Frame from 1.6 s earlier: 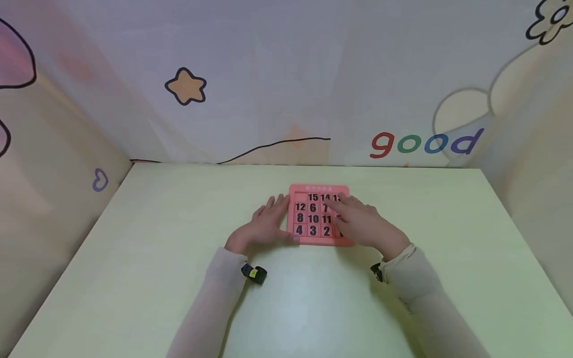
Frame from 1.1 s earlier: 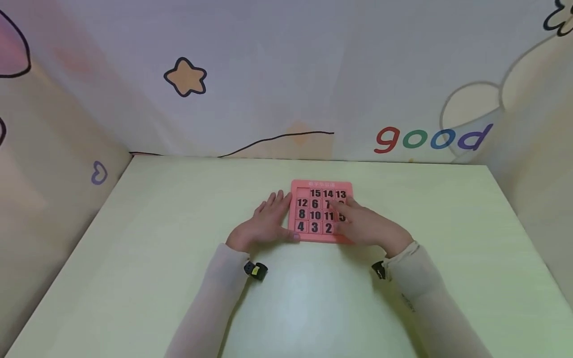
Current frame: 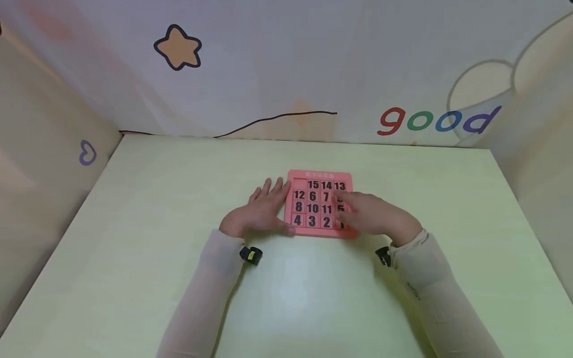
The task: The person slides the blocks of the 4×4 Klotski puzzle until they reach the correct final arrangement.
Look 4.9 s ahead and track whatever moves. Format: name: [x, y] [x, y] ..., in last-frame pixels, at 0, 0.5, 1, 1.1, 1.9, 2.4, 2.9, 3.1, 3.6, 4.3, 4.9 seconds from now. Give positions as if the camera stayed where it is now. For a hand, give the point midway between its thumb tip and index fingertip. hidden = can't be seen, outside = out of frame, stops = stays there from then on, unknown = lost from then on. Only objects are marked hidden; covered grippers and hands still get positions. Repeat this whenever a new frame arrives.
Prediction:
right hand: [334, 201] [316, 214] [309, 213] [309, 209] [308, 222] [309, 218] [308, 218] [308, 229] [309, 243] [309, 237] [310, 233]

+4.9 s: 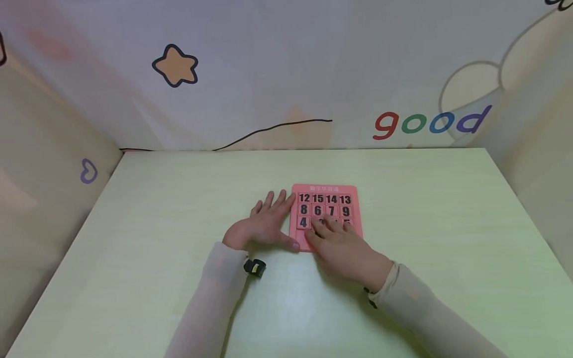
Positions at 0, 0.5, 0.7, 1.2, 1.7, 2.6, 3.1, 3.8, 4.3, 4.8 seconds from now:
pink number 3 tile: hidden [318, 237] [317, 237] [303, 237] stops
pink number 2 tile: hidden hidden hidden hidden [333, 237] [319, 237] stops
pink number 1 tile: hidden hidden hidden [348, 238] [348, 238] [348, 238] [347, 238] [333, 237] stops
right hand: [311, 239] [320, 247] [318, 247] [308, 246] [317, 252] [310, 248] [318, 249] [319, 241] [325, 242] [329, 235]

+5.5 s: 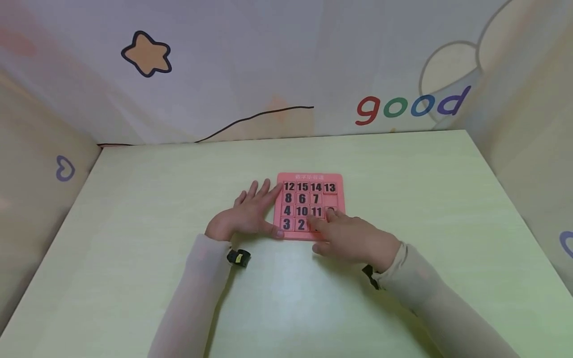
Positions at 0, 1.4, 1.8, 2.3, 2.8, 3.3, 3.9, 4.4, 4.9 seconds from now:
pink number 14 tile: [316, 187] [316, 187] [316, 187] [316, 186] [316, 187] [328, 185] stops
pink number 15 tile: [303, 187] [303, 187] [302, 186] [302, 186] [302, 186] [302, 185] [302, 186] [315, 185] hidden
right hand: [312, 229] [300, 207] [300, 200] [309, 195] [305, 195] [318, 191] [299, 196] [318, 194] [297, 194]

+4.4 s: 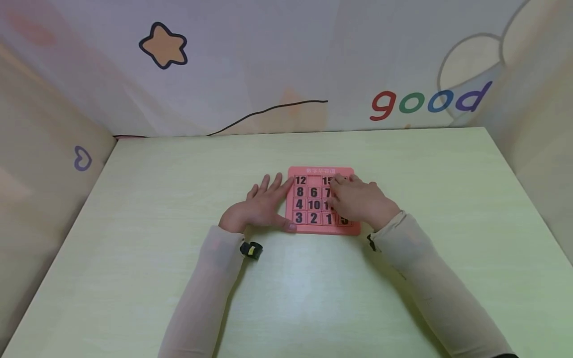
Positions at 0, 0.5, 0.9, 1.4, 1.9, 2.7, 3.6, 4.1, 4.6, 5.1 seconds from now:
pink number 8 tile: [300, 192] [300, 192] [300, 192] [300, 192] [300, 186] [299, 179] stops
pink number 4 tile: [300, 204] [300, 204] [300, 204] [300, 204] [300, 204] [298, 205] [297, 194] [288, 198] stops
pink number 3 tile: [299, 218] [299, 218] [299, 218] [299, 218] [299, 218] [299, 218] [299, 218] [298, 217] [298, 216] [297, 204]
right hand: [330, 190] [310, 190] [308, 191] [310, 195] [300, 198] [301, 213] [300, 208] [303, 224] [305, 227] [302, 214]

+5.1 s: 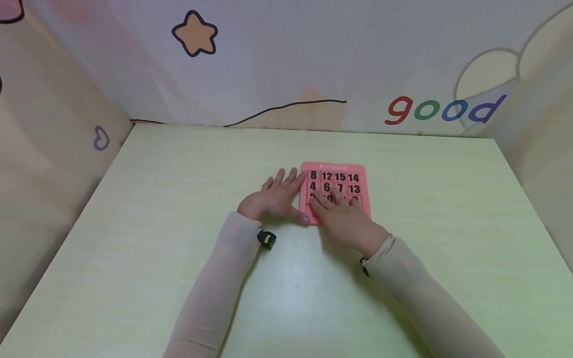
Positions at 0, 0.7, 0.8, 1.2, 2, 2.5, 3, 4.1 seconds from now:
pink number 2 tile: hidden [325, 212] [323, 212] [313, 211] stops
pink number 1 tile: [342, 214] [342, 214] [341, 214] [340, 214] [337, 212] [327, 211] stops
pink number 5 tile: hidden hidden hidden hidden hidden hidden [357, 213] [342, 212]
right hand: [316, 209] [332, 222] [329, 221] [321, 220] [337, 223] [334, 223] [356, 226] [355, 216]

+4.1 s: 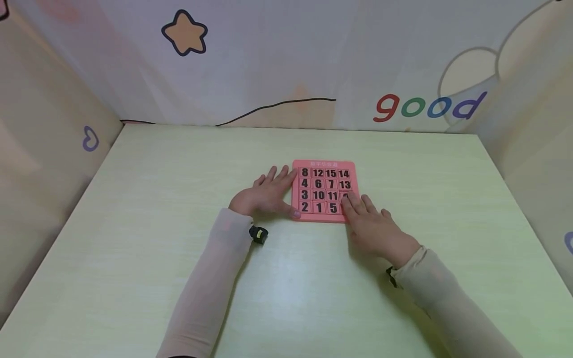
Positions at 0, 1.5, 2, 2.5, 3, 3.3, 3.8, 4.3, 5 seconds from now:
pink number 12 tile: [319, 173] [319, 173] [319, 173] [319, 173] [319, 173] [319, 173] [319, 173] [319, 174] [331, 174]
pink number 15 tile: [331, 173] [331, 173] [331, 173] [331, 173] [331, 173] [334, 174] [345, 174] stops
right hand: [346, 212] [339, 216] [335, 184] [334, 199] [325, 187] [326, 185] [338, 183] [320, 184] [321, 182]

